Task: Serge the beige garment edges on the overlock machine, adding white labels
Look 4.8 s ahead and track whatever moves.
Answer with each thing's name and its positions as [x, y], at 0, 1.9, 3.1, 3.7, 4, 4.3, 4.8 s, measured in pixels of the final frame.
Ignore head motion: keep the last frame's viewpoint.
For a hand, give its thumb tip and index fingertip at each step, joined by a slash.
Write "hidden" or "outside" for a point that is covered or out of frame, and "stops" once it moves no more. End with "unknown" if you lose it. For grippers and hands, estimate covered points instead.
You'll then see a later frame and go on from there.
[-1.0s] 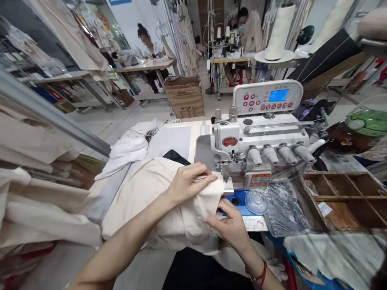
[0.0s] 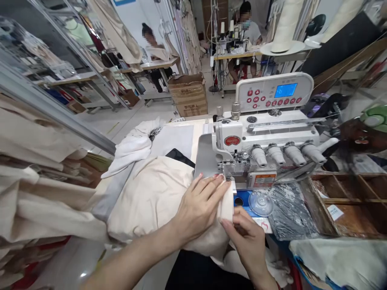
small white label: hidden [185, 205] [221, 228] [219, 237] [219, 238] [220, 231] [224, 184]
left hand: [212, 197]/[229, 184] [164, 216]/[178, 210] [219, 241]/[223, 227] [218, 238]/[219, 237] [219, 239]/[219, 239] [219, 228]/[216, 230] [221, 178]/[218, 175]

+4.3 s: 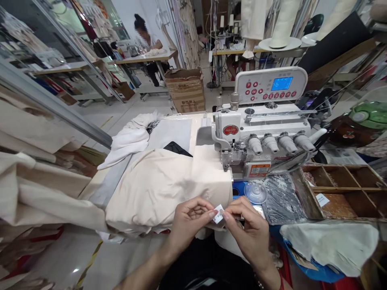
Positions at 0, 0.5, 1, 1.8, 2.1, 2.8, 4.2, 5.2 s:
beige garment: [166, 187] [166, 187] [169, 182] [166, 182] [166, 182] [166, 182] [169, 186] [177, 188]
small white label: [218, 213] [222, 172] [223, 171] [223, 198] [223, 199] [222, 196] hidden hidden
left hand: [218, 210]/[214, 214] [220, 166]/[217, 164] [224, 165]/[215, 164] [220, 192]/[221, 195] [221, 196]/[217, 193] [219, 192]/[219, 193] [214, 171]/[221, 171] [190, 188]/[194, 190]
right hand: [225, 210]/[223, 220] [238, 185]/[237, 184] [231, 192]/[233, 191] [223, 200]/[218, 203] [228, 201]/[218, 204] [228, 201]/[220, 204] [216, 205]/[218, 216] unknown

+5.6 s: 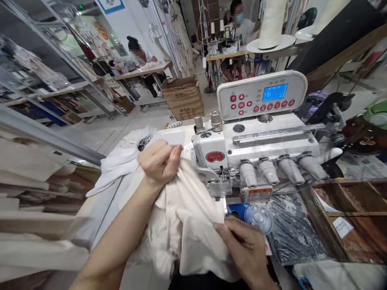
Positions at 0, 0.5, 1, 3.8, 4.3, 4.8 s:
beige garment: [178, 217] [175, 217] [165, 225] [174, 207] [167, 200] [159, 196]
left hand: [179, 148]/[182, 154] [155, 218]/[161, 203] [220, 215]/[223, 217] [183, 166]/[181, 152] [193, 167]/[199, 164] [200, 209]/[214, 210]
right hand: [217, 227]/[221, 250] [205, 239]/[213, 243] [215, 239]/[215, 263] unknown

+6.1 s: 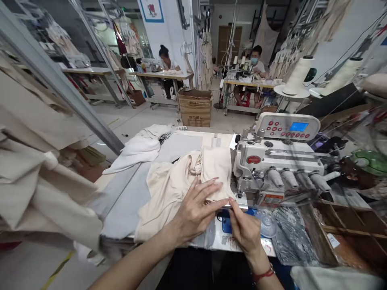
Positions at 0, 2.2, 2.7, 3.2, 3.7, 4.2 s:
beige garment: hidden hidden outside [153, 215] [159, 213] [163, 222]

